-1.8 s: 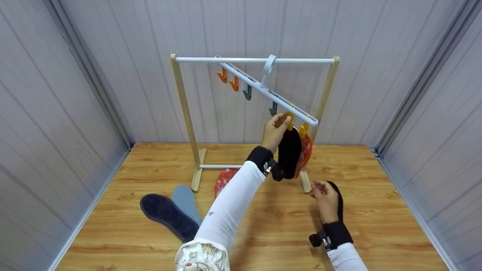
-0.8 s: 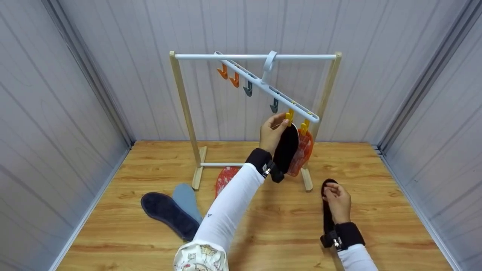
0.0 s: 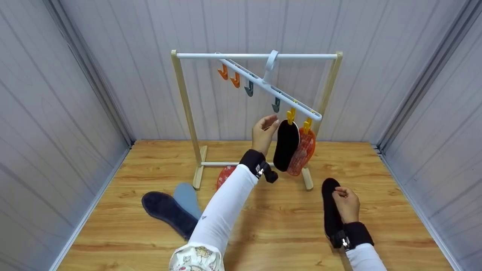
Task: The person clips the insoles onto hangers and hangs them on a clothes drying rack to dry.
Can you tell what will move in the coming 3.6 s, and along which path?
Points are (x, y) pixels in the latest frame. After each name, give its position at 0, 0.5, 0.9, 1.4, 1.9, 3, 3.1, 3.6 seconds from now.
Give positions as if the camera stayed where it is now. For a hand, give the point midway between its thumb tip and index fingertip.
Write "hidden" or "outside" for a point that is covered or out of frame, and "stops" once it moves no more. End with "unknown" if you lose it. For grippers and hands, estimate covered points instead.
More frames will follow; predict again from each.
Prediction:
black insole: (331, 211) (331, 211) (331, 211) (330, 210) (335, 209) (339, 205) (337, 206) (331, 197)
left hand: (275, 117) (266, 115) (265, 113) (269, 104) (274, 101) stops
right hand: (332, 189) (335, 193) (338, 195) (340, 198) (339, 203) (342, 202) (341, 203) (338, 195)

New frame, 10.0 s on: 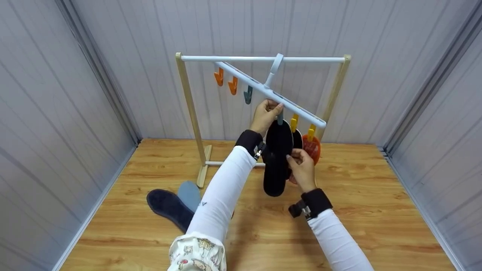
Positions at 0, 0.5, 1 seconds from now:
right hand: (286, 152) (286, 154) (288, 166)

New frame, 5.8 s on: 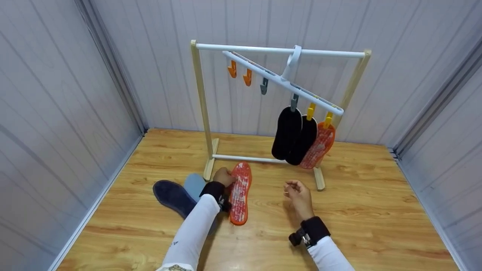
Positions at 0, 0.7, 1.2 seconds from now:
red patterned insole: (240, 193) (222, 184) (204, 170)
left hand: (231, 177) (227, 168) (231, 158)
right hand: (284, 182) (270, 153) (268, 119)

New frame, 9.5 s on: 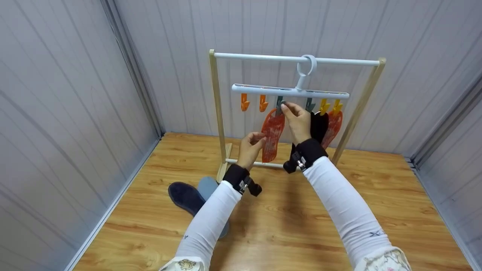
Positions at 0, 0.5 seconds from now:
left hand: (263, 136) (252, 144)

